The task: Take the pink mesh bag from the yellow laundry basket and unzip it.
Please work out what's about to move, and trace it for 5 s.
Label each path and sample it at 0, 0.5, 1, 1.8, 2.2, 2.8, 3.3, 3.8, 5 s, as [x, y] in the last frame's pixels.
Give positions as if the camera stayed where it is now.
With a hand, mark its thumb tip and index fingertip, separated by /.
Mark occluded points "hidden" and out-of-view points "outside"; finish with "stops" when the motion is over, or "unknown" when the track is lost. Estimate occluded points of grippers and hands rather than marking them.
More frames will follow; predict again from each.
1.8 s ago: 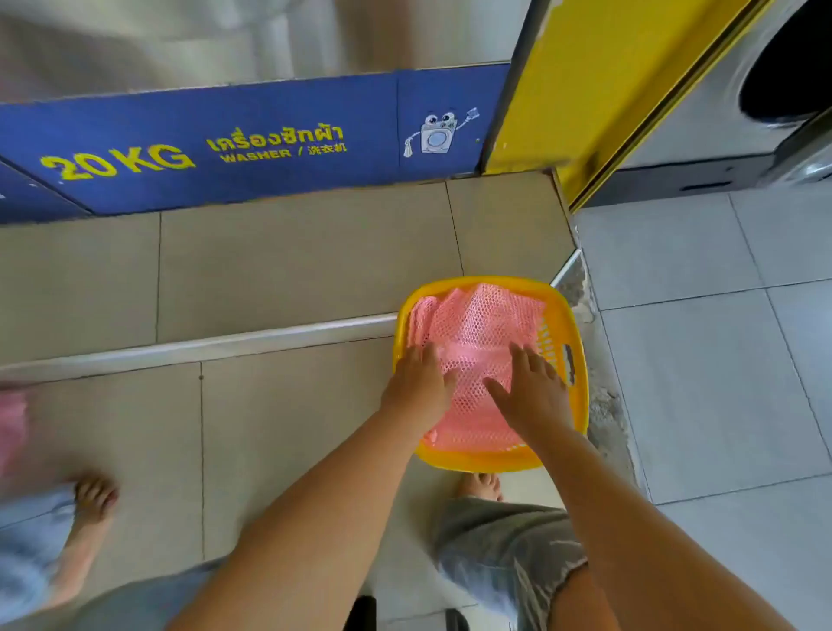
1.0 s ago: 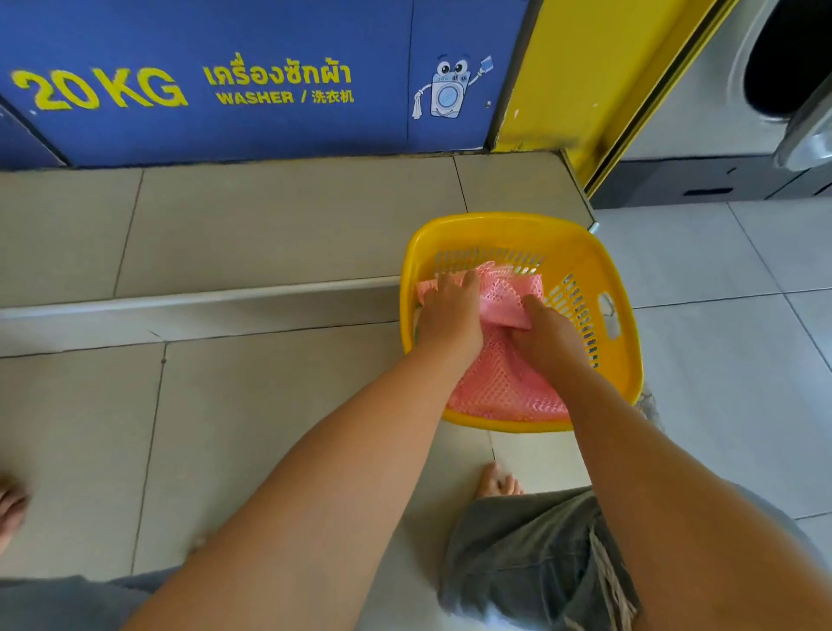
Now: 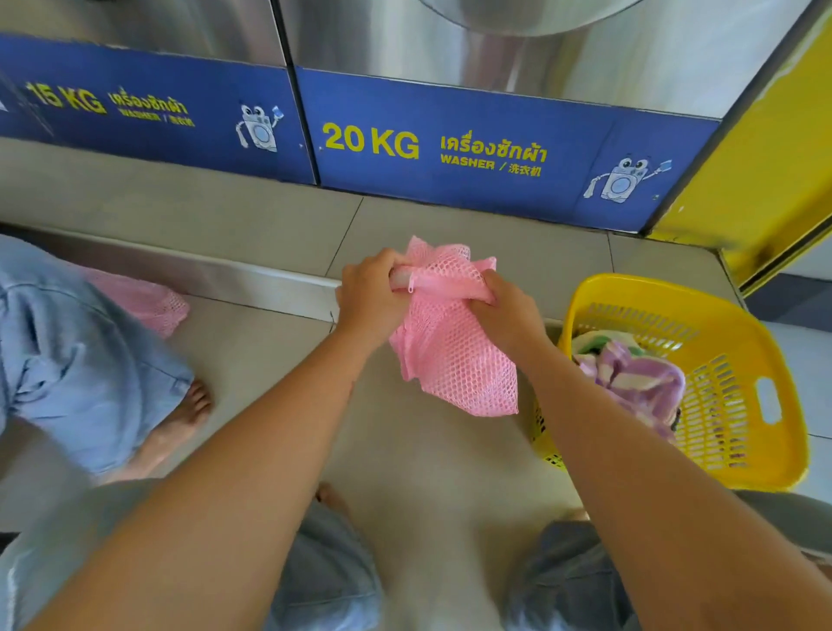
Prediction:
pink mesh bag: [452, 332] [425, 386] [422, 391] [408, 395] [409, 407] [404, 393] [399, 376] [403, 410] [411, 385]
left hand: [402, 282]/[409, 273] [422, 344]/[424, 325] [432, 342]/[435, 327] [339, 368]/[339, 352] [436, 386]/[430, 372] [397, 377]/[396, 370] [351, 355]/[348, 357] [420, 376]/[416, 384] [403, 330]/[395, 355]
right hand: [473, 291]/[471, 280] [453, 334]/[451, 336] [442, 346]/[437, 352] [472, 374]/[470, 377] [445, 381]/[446, 386] [462, 373]/[463, 378] [495, 350]/[494, 353] [430, 387]/[429, 403] [493, 376]/[492, 372]

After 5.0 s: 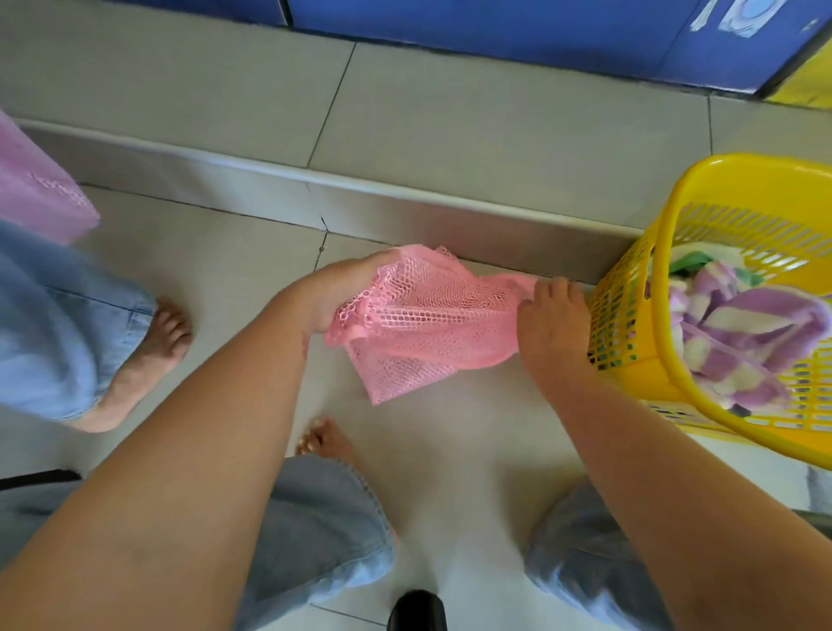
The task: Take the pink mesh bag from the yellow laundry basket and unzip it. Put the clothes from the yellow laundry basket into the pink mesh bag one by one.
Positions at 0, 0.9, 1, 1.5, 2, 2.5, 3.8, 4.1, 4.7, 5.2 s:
pink mesh bag: [426, 319] [499, 310] [526, 312] [564, 300] [511, 330] [512, 333] [476, 305] [470, 326] [419, 326] [429, 328]
purple and white striped towel: [741, 336] [741, 336] [741, 336] [700, 320] [774, 240] [706, 255] [556, 318] [579, 311] [478, 329] [489, 303]
left hand: [415, 247]/[405, 279] [508, 223]/[517, 177] [544, 218]/[560, 177] [587, 176]/[586, 151] [502, 227]/[517, 213] [589, 174]/[599, 150] [533, 143]/[528, 126] [484, 187]/[484, 167] [404, 238]/[405, 227] [421, 246]/[432, 218]
right hand: [534, 306]/[531, 299] [587, 296]/[576, 266] [650, 273]/[644, 237] [710, 355]/[727, 328] [821, 235]/[828, 223] [586, 240]/[583, 242] [510, 359]/[495, 329] [511, 345]/[502, 311] [486, 372]/[521, 296] [510, 307]/[517, 269]

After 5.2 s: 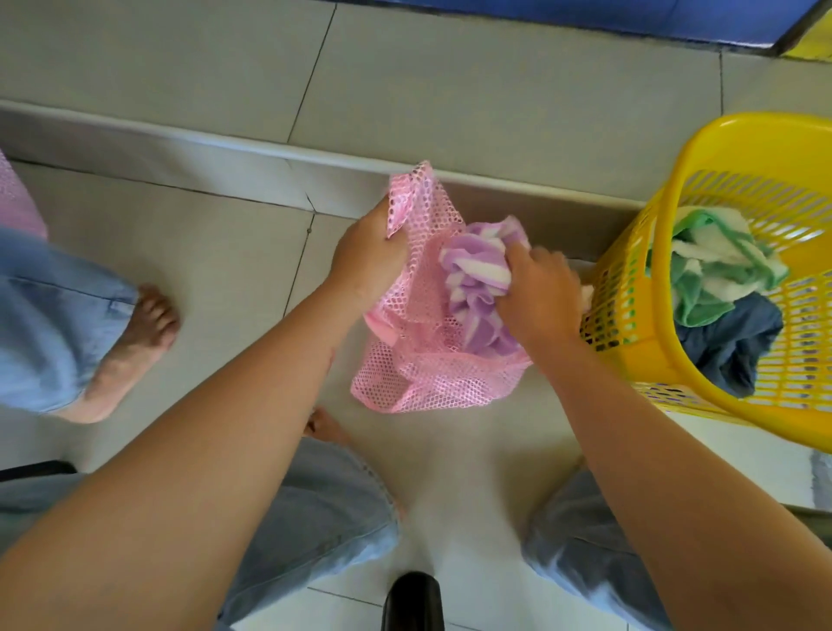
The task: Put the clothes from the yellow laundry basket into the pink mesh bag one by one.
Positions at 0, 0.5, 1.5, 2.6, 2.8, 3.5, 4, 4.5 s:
pink mesh bag: [416, 312] [458, 284] [507, 327] [488, 341] [472, 346] [422, 305] [426, 281] [413, 286]
purple and white striped towel: [481, 284] [551, 319] [485, 359] stops
green and white striped towel: [719, 263] [719, 263] [719, 263] [830, 180] [708, 215] [499, 278] [496, 278] [467, 294]
left hand: [405, 225]/[417, 194] [461, 126]/[474, 91] [563, 175]/[547, 163] [530, 169]/[524, 152] [519, 156]/[514, 143] [440, 149]/[439, 145] [422, 167]/[422, 158] [424, 179]/[425, 169]
right hand: [503, 288]/[510, 247] [494, 346]/[489, 326] [643, 287]/[735, 212] outside [724, 147]/[806, 50] [443, 357]/[436, 342] [509, 300]/[511, 261] [501, 276]/[516, 253]

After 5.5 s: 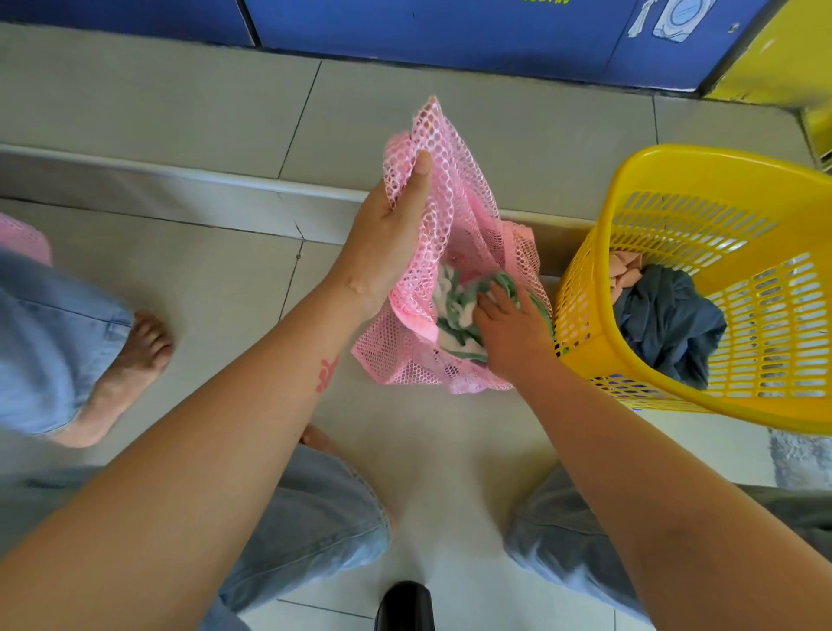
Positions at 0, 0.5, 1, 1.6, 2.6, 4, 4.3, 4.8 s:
pink mesh bag: [432, 267] [451, 313] [501, 311] [506, 299] [443, 311] [416, 308] stops
green and white striped towel: [468, 312] [500, 328] stops
dark gray-blue garment: [667, 323] [667, 323] [656, 335] [640, 330] [523, 272] [532, 276] [490, 275] [485, 323]
left hand: [426, 161]/[425, 155] [475, 202]/[464, 202] [544, 194]/[513, 195] [535, 181]/[503, 187] [473, 139]/[469, 180] [427, 169]/[431, 181] [418, 164]/[434, 177] [422, 174]/[421, 183]
right hand: [472, 355]/[472, 298] [548, 265]/[549, 218] [659, 305]/[680, 268] [651, 305]/[658, 293] [527, 259]/[508, 212] [612, 171]/[618, 153] [497, 196]/[496, 177] [524, 308]/[533, 236]

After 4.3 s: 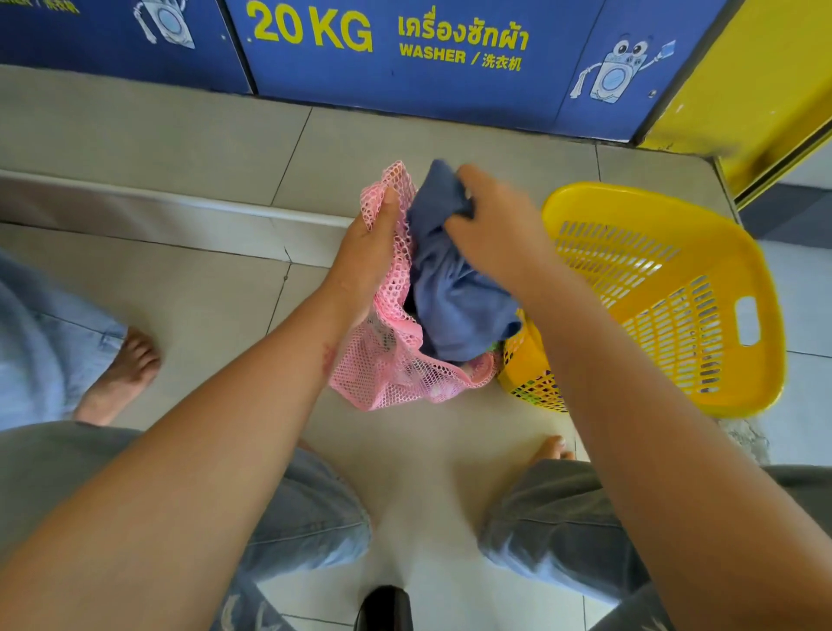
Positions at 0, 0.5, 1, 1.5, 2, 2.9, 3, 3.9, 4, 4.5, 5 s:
pink mesh bag: [387, 312] [389, 314] [384, 316] [382, 316] [367, 314] [358, 304] [360, 270] [417, 305] [434, 307] [443, 303] [443, 300]
dark gray-blue garment: [455, 280] [455, 327] [452, 305] [457, 313] [420, 314] [413, 290] [420, 291] [463, 290] stops
peach garment: [537, 304] [537, 304] [537, 304] [537, 304] [537, 304] [537, 304] [537, 304] [537, 304] [537, 304] [520, 322] [544, 295]
left hand: [395, 189]/[408, 201] [397, 197]/[398, 206] [391, 200]/[390, 210] [392, 197]/[395, 207] [360, 194]/[368, 208] [368, 199]/[377, 200] [350, 171]/[359, 171] [434, 205]/[428, 210] [451, 210]/[443, 215] [462, 219]/[447, 227] [454, 206]/[433, 217]
right hand: [458, 215]/[458, 201] [487, 313]/[493, 253] [523, 233]/[516, 212] [556, 265]/[552, 252] [406, 267]/[410, 245] [379, 342]/[369, 317] [392, 341]/[385, 314] [516, 244]/[531, 207] [552, 262]/[571, 227] [531, 323]/[537, 283] [571, 257]/[563, 254]

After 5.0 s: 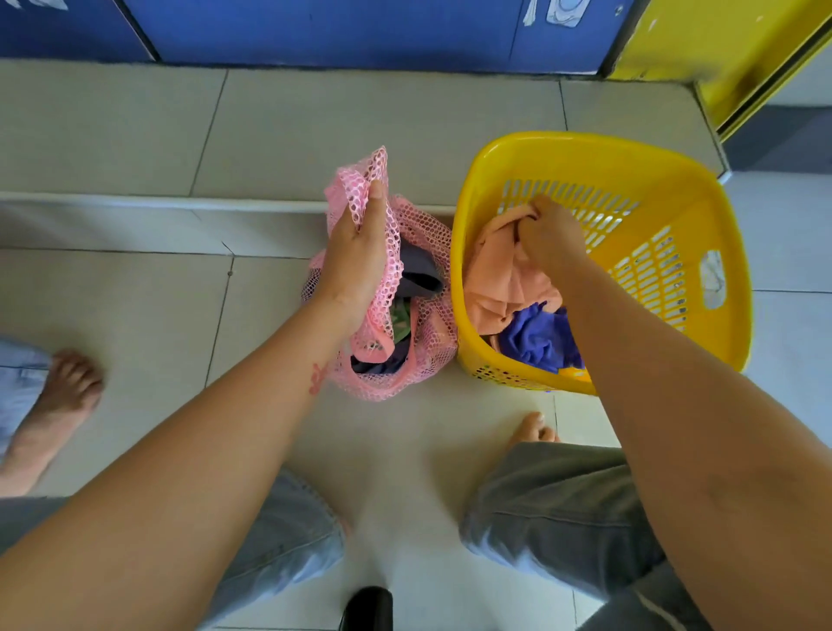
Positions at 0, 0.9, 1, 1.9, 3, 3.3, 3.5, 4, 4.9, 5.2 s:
pink mesh bag: [381, 293] [306, 311] [299, 304] [307, 294] [304, 300] [302, 299] [293, 307] [271, 269] [272, 304] [330, 313]
peach garment: [504, 269] [387, 262] [405, 277] [419, 275] [416, 282] [401, 285] [377, 298] [374, 331] [367, 353] [389, 356]
left hand: [373, 181]/[360, 194] [257, 154]/[304, 177] [254, 154]/[302, 184] [268, 162]/[292, 173] [274, 161]/[310, 174] [266, 155]/[304, 174] [260, 153]/[327, 187] [219, 165]/[262, 178] [243, 196]/[271, 211] [306, 196]/[313, 207]
right hand: [531, 222]/[523, 218] [397, 167]/[394, 163] [359, 230]/[366, 233] [463, 230]/[470, 208] [436, 275]/[479, 219] [423, 245]/[443, 221] [346, 263]/[349, 220] [312, 337]/[295, 278] [338, 310]/[333, 251] [438, 260]/[451, 203]

